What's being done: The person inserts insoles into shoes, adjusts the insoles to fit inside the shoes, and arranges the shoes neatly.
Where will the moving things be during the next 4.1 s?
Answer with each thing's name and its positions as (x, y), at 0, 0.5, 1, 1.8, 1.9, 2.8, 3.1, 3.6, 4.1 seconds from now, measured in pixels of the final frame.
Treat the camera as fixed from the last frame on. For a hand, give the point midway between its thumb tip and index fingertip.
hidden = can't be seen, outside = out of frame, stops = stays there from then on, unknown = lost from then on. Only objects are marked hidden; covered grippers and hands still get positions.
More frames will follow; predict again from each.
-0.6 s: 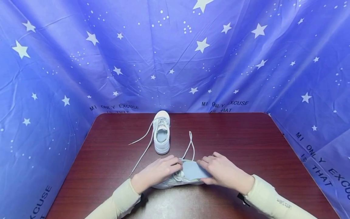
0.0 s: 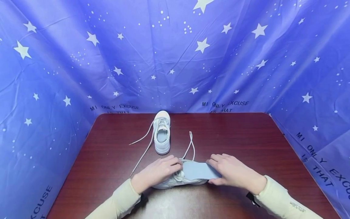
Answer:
right hand: (213, 173) (211, 172) (205, 172) (209, 172) (208, 171) (205, 170) (204, 171) (200, 172) (204, 170)

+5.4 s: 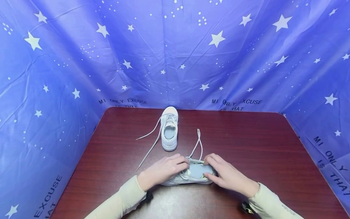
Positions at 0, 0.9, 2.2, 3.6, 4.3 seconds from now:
white sneaker: (184, 174) (185, 174) (185, 174) (187, 174) (191, 176)
right hand: (209, 170) (212, 176) (211, 181) (199, 165) (202, 167)

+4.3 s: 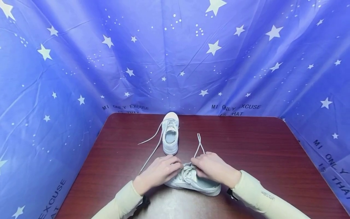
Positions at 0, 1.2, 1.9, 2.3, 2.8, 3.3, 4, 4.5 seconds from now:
light blue insole: hidden (211, 187) (202, 163) (196, 151) (192, 142) (193, 139) stops
white sneaker: (191, 178) (204, 177) (201, 156) (196, 146) (193, 138) stops
left hand: (186, 170) (186, 169) (180, 155) (178, 154) (177, 155) (176, 155) (171, 160) (167, 143)
right hand: (202, 169) (217, 170) (216, 151) (209, 141) (205, 134) (206, 131) (212, 135) (208, 138)

